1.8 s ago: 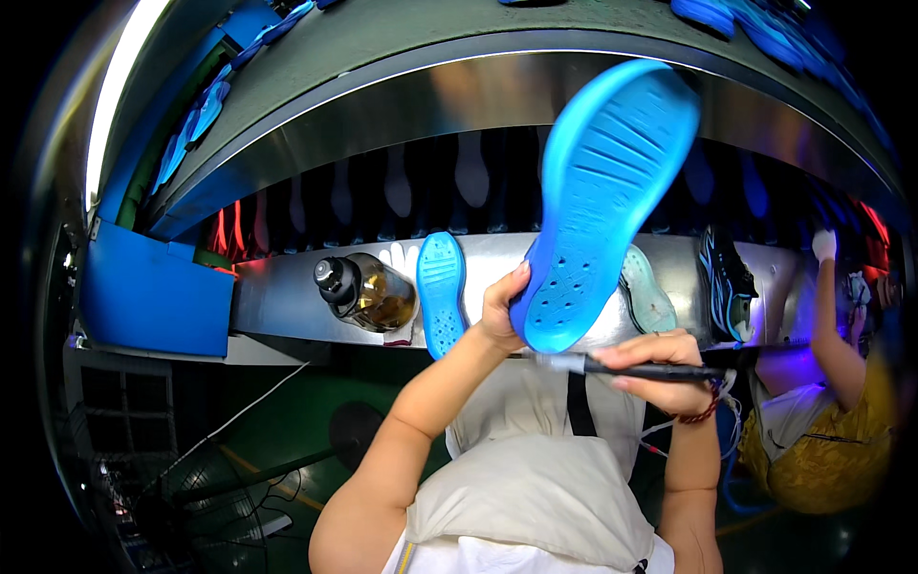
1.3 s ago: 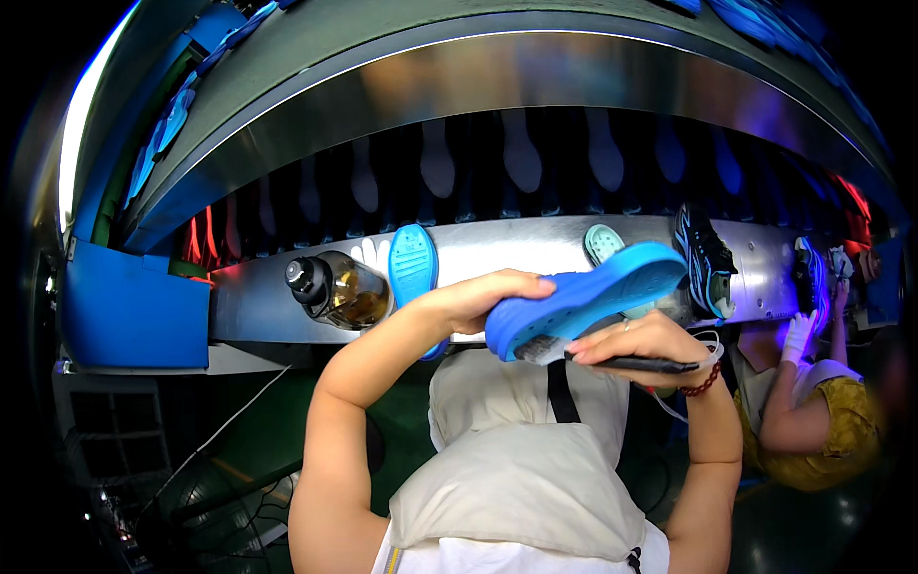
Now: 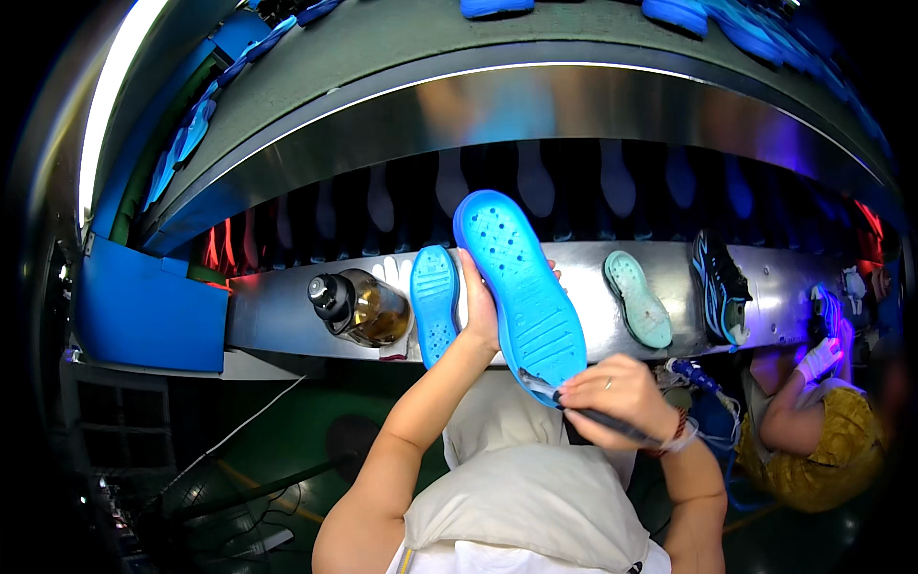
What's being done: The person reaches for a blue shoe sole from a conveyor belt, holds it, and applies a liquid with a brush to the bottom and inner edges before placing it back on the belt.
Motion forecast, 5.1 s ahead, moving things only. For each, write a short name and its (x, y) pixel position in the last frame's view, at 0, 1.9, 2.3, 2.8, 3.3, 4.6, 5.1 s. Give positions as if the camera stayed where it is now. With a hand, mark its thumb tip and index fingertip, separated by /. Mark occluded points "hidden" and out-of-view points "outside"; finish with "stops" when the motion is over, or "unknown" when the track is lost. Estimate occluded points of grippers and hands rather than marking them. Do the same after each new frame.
black-handled brush: (591, 410) (610, 373) (591, 414) (624, 390) (642, 330) (644, 315) (629, 313)
blue shoe sole: (522, 294) (558, 193) (582, 226) (579, 325) (558, 305) (294, 115) (202, 119)
left hand: (458, 250)/(538, 243) (475, 243)/(529, 215) (504, 217)/(560, 225) (560, 293)/(573, 302) (536, 281)/(546, 289) (223, 177)/(277, 119) outside
right hand: (579, 402)/(574, 393) (600, 375)/(593, 357) (580, 422)/(569, 406) (613, 392)/(596, 384) (631, 342)/(617, 326) (664, 306)/(649, 306) (639, 303)/(627, 300)

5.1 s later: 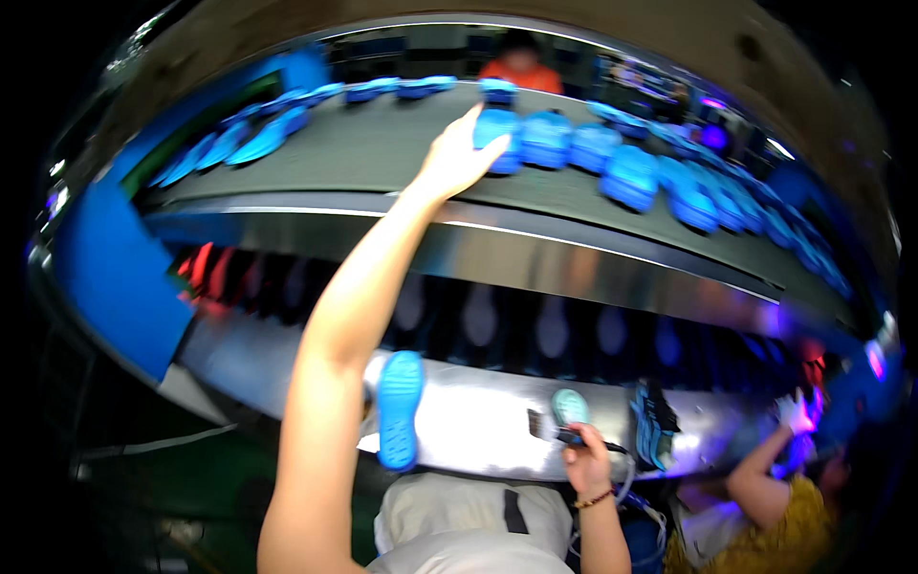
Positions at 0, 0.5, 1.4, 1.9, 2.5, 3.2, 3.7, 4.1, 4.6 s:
black-handled brush: (577, 438) (583, 420) (585, 424) (582, 383) (586, 406) (565, 447) (582, 444) (573, 437) (575, 485)
blue shoe sole: (496, 141) (405, 189) (512, 413) (531, 426) (520, 421) (510, 389) (485, 358) (513, 323) (573, 401)
left hand: (508, 145)/(477, 105) (330, 203)/(339, 188) (471, 380)/(526, 391) (491, 390)/(554, 400) (480, 380)/(546, 398) (457, 363)/(537, 366) (425, 338)/(518, 332) (458, 375)/(525, 357) (524, 389)/(547, 402)
right hand: (586, 430)/(577, 427) (590, 416)/(577, 407) (577, 427)/(571, 413) (571, 377)/(568, 370) (575, 406)/(572, 392) (554, 456)/(549, 439) (569, 453)/(567, 437) (576, 442)/(570, 429) (565, 493)/(556, 482)

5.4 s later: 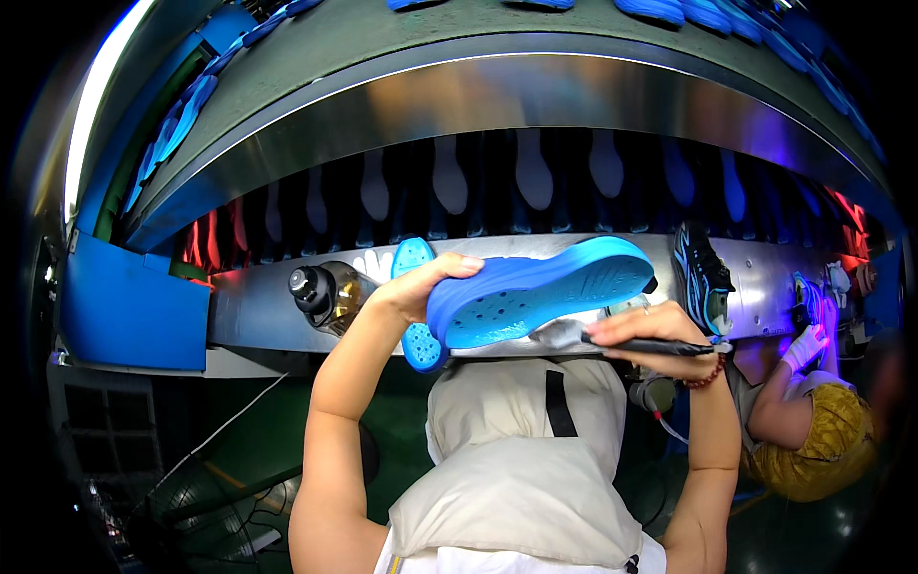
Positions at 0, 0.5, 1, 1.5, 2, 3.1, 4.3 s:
black-handled brush: (631, 342) (574, 334) (582, 384) (597, 370) (603, 322) (559, 386) (611, 304)
blue shoe sole: (539, 293) (520, 296) (510, 279) (490, 251) (509, 203) (562, 206) (569, 284)
left hand: (475, 257)/(505, 271) (460, 245)/(541, 245) (433, 236)/(528, 224) (410, 209)/(505, 196) (435, 250)/(508, 215) (463, 223)/(524, 217) (517, 267)/(555, 274)
right hand: (611, 357)/(599, 340) (564, 335)/(559, 320) (563, 387)/(554, 369) (578, 380)/(570, 362) (610, 332)/(602, 310) (552, 389)/(546, 375) (602, 311)/(591, 299)

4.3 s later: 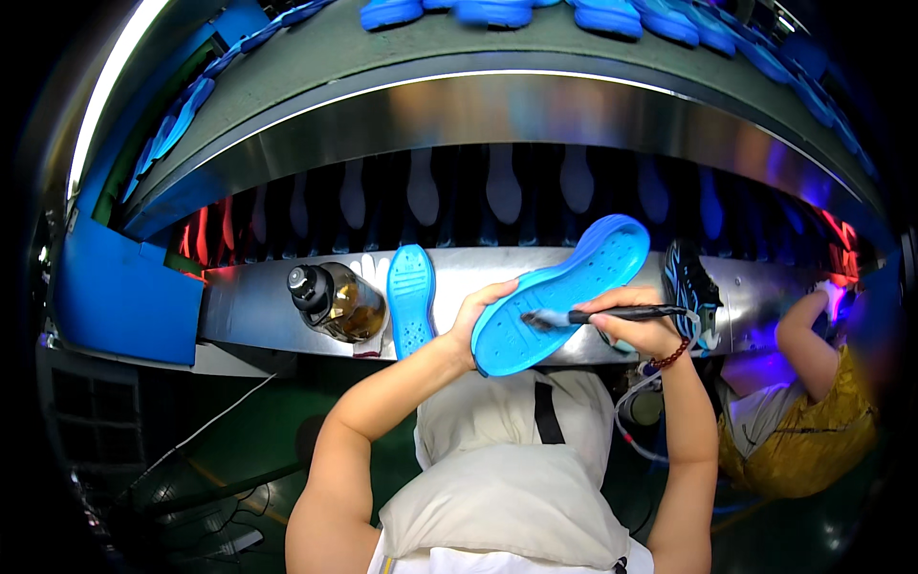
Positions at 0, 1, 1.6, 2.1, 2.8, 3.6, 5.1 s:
black-handled brush: (602, 314) (615, 302) (625, 309) (629, 305) (641, 292) (608, 257) (599, 363)
blue shoe sole: (562, 296) (202, 92) stops
blue shoe sole: (392, 13) (392, 13) outside outside (401, 187) (553, 308) (504, 255)
left hand: (514, 277)/(549, 285) (260, 30)/(270, 27) (394, 33)/(419, 4) (526, 27)/outside (428, 248)/(453, 243) (494, 272)/(577, 282) (424, 244)/(533, 230)
right hand: (594, 321)/(584, 310) (624, 298)/(612, 293) (633, 307)/(621, 302) (635, 299)/(620, 293) (638, 293)/(632, 278) (608, 255)/(602, 243) (578, 373)/(572, 355)

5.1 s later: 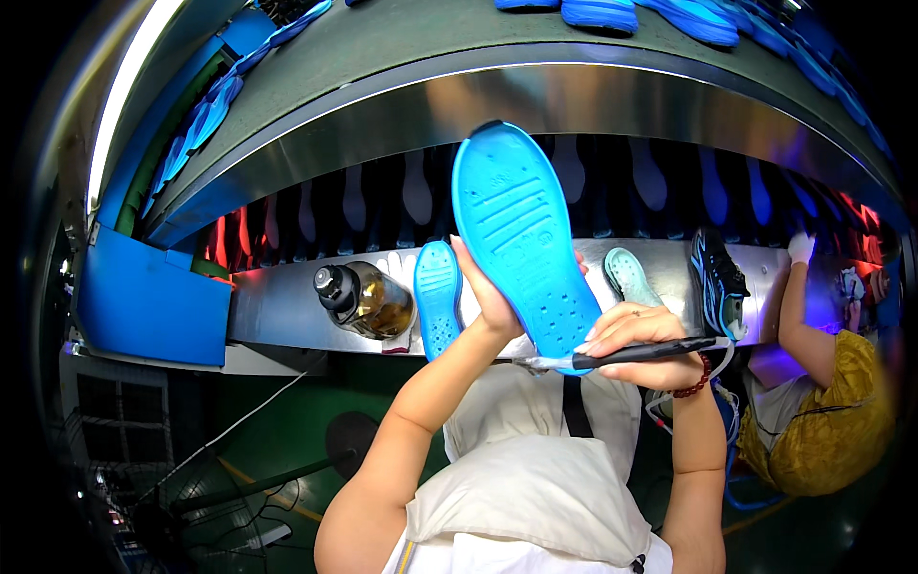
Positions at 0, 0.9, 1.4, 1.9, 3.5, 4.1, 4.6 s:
black-handled brush: (624, 354) (610, 313) (639, 374) (646, 358) (628, 354) (594, 369) (615, 337)
blue shoe sole: (526, 247) (570, 188) (610, 299) (578, 311) (496, 251) (549, 181) (570, 184)
left hand: (446, 238)/(555, 220) (479, 250)/(545, 218) (558, 283)/(584, 292) (525, 283)/(553, 292) (403, 213)/(506, 186) (472, 243)/(531, 214) (487, 219)/(539, 199)
right hand: (603, 365)/(596, 346) (610, 326)/(602, 300) (625, 390)/(611, 376) (638, 370)/(624, 359) (621, 373)/(614, 353) (584, 383)/(579, 357) (598, 349)/(591, 332)

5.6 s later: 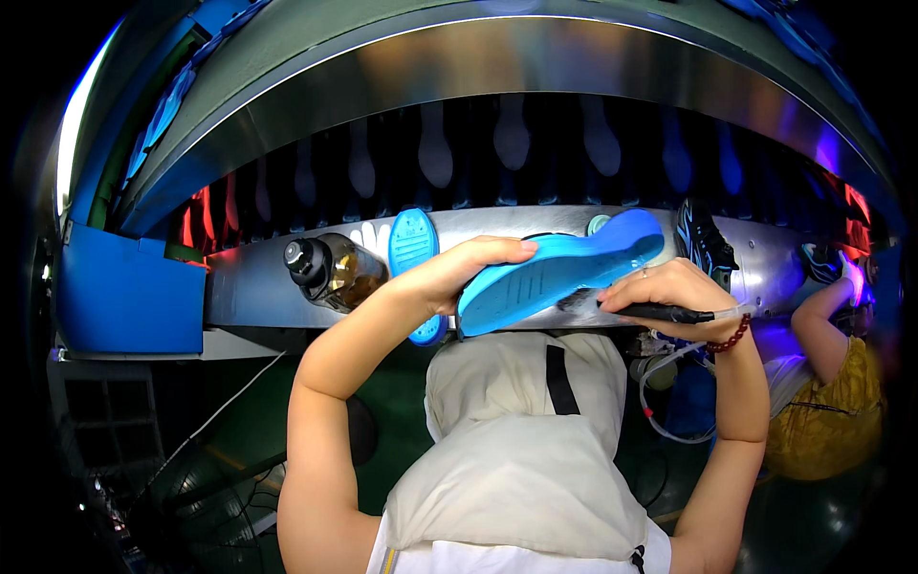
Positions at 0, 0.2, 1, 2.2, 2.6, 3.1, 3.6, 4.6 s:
black-handled brush: (638, 309) (620, 286) (617, 312) (637, 260) (619, 265) (594, 220) (608, 257) (597, 301)
blue shoe sole: (559, 273) (556, 251) (501, 204) (190, 80) stops
blue shoe sole: hidden hidden outside (340, 66) (509, 267) (551, 271) (523, 262) (470, 193)
left hand: (536, 245)/(547, 259) (512, 223)/(548, 239) (397, 250)/(444, 229) (278, 136)/(294, 115) (460, 244)/(531, 244) (491, 247)/(564, 242) (459, 232)/(545, 230) (382, 200)/(492, 160)
right hand: (625, 320)/(614, 304) (612, 302)/(599, 278) (628, 303)/(609, 302) (643, 262)/(634, 243) (616, 272)/(610, 250) (572, 218)/(570, 207) (583, 265)/(577, 246) (576, 314)/(573, 297)

